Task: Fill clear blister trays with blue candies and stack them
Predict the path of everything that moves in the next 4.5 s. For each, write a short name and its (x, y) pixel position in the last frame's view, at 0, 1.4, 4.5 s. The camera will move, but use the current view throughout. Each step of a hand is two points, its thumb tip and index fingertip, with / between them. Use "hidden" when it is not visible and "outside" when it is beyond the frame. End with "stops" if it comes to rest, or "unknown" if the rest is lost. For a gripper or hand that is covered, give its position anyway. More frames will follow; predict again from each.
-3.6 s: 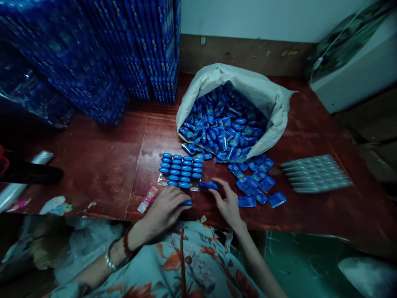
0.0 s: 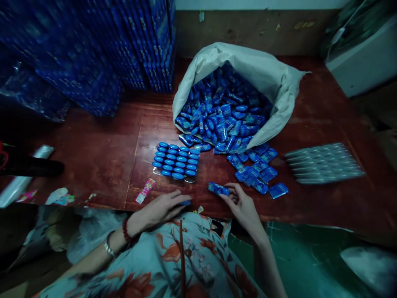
clear blister tray of blue candies: (176, 162) (176, 163) outside
blue candy: (218, 189) (192, 174) hidden
blue candy: (185, 203) (158, 167) hidden
left hand: (184, 207)/(192, 199) (148, 177)/(157, 175) outside
right hand: (222, 193)/(223, 187) (193, 182)/(186, 183) (184, 169)/(180, 164)

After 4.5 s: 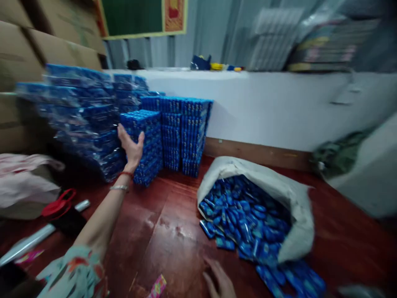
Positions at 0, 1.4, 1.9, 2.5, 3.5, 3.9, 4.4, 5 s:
clear blister tray of blue candies: (140, 118) (151, 116) hidden hidden hidden hidden hidden hidden
clear blister tray: hidden (327, 256) (213, 282) outside (174, 297) outside outside outside
left hand: (146, 135)/(123, 125) (196, 229)/(193, 216) (202, 242)/(202, 229) (212, 256)/(210, 239) outside/(186, 297) outside outside/(216, 292) (207, 265)/(208, 258)
right hand: (208, 272)/(203, 261) outside outside (253, 286)/(251, 279) (266, 273)/(266, 266) (226, 245)/(224, 236) (233, 272)/(225, 255) (236, 273)/(230, 265)

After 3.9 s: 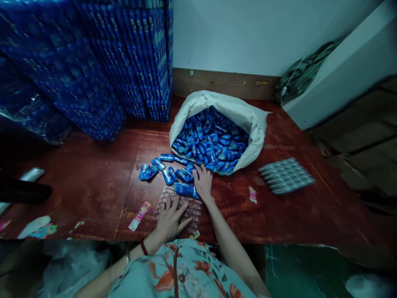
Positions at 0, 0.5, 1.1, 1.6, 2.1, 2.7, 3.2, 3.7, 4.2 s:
blue candy: hidden hidden (182, 185) (164, 197) (169, 194) (173, 198) hidden hidden hidden
blue candy: hidden hidden (195, 184) (180, 186) (201, 187) (200, 204) (196, 204) (188, 198) hidden
left hand: (187, 218)/(188, 202) (186, 215)/(188, 199) (180, 187)/(181, 182) (164, 194)/(163, 187) (168, 199)/(167, 188) (173, 205)/(174, 194) (171, 201)/(177, 199) (176, 197)/(180, 196) (176, 198)/(180, 196)
right hand: (195, 170)/(194, 165) (200, 185)/(195, 177) (201, 185)/(197, 182) (183, 187)/(181, 183) (199, 193)/(201, 188) (201, 207)/(201, 201) (197, 210)/(197, 204) (198, 201)/(190, 195) (190, 195)/(188, 197)

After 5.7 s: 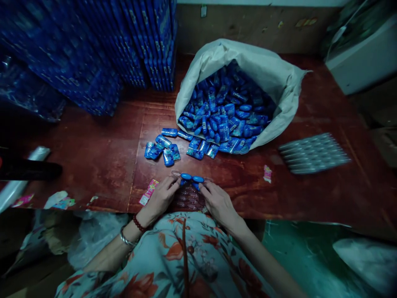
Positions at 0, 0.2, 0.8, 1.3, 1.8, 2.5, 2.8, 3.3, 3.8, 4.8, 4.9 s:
clear blister tray: (189, 193) (189, 193) (189, 193) (189, 193) (189, 193) (189, 193) (189, 193) (191, 185) (191, 184) (189, 183) (187, 184)
blue candy: hidden hidden hidden (167, 159) (164, 173) (175, 188) (176, 185) (178, 180) stops
blue candy: hidden hidden (201, 154) (215, 180) (208, 194) (191, 193) (192, 192) (188, 185) stops
blue candy: hidden hidden hidden (214, 152) (214, 152) (214, 152) (214, 152) (214, 152) (218, 165) (198, 192) (194, 192)
left hand: (178, 187)/(185, 181) (182, 188)/(189, 186) (179, 152)/(173, 140) (172, 165)/(171, 153) (160, 169)/(163, 163) (174, 194)/(180, 185) (177, 190)/(184, 184) (182, 183)/(183, 173) (150, 176)/(147, 174) (176, 192)/(185, 188) (175, 196)/(184, 190)
right hand: (205, 192)/(197, 185) (197, 190)/(191, 186) (199, 158)/(203, 150) (224, 177)/(226, 172) (206, 196)/(208, 191) (200, 199)/(192, 192) (195, 196)/(192, 190) (219, 168)/(214, 161) (215, 172)/(215, 168) (202, 198)/(202, 192) (200, 200)/(196, 194)

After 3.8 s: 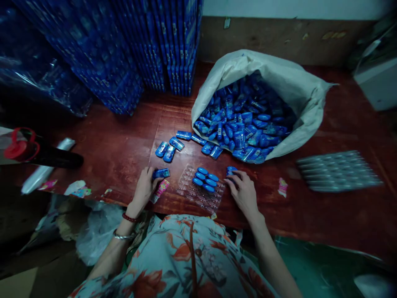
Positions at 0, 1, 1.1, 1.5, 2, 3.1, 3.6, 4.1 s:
clear blister tray: (201, 188) (200, 186) (198, 187) (197, 188) (197, 188) (193, 189) stops
blue candy: (161, 174) hidden hidden hidden (187, 187) stops
blue candy: (231, 171) (211, 196) (207, 196) (203, 195) (198, 193) stops
blue candy: (216, 152) (216, 152) (216, 152) (216, 152) (214, 152) (235, 186) (201, 202) (197, 202)
left hand: (161, 176)/(159, 173) (187, 194)/(196, 191) (185, 198)/(195, 193) (194, 198)/(200, 194) (175, 158)/(171, 149) (179, 199)/(187, 196) (178, 202)/(187, 197) (180, 203)/(187, 199)
right hand: (227, 179)/(226, 175) (213, 203)/(213, 197) (211, 205)/(206, 199) (204, 198)/(198, 195) (215, 159)/(215, 152) (229, 187)/(240, 181) (203, 206)/(201, 198) (199, 209)/(189, 203)

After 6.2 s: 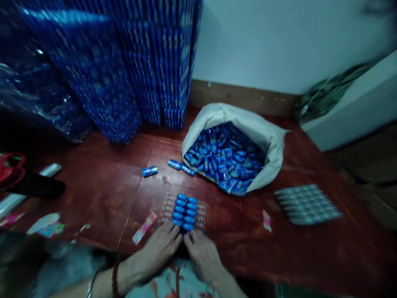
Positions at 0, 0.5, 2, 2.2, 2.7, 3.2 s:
clear blister tray: (183, 215) (182, 212) (184, 212) (184, 212) (189, 210) (188, 209)
blue candy: (170, 230) (173, 229) (175, 224) (175, 224) hidden hidden
blue candy: (198, 231) (184, 232) (187, 229) (187, 229) hidden hidden
blue candy: (150, 171) (150, 171) (153, 190) (152, 193) stops
blue candy: (188, 171) (188, 171) (186, 172) (186, 173) (190, 176) (209, 206)
left hand: (172, 242)/(181, 237) (168, 238)/(180, 229) (151, 191)/(152, 182) (159, 208)/(157, 190) (173, 208)/(183, 202) (172, 220)/(173, 205)
right hand: (191, 242)/(184, 237) (193, 238)/(183, 228) (195, 179)/(189, 172) (192, 181)/(187, 173) (194, 181)/(190, 174) (212, 210)/(211, 201)

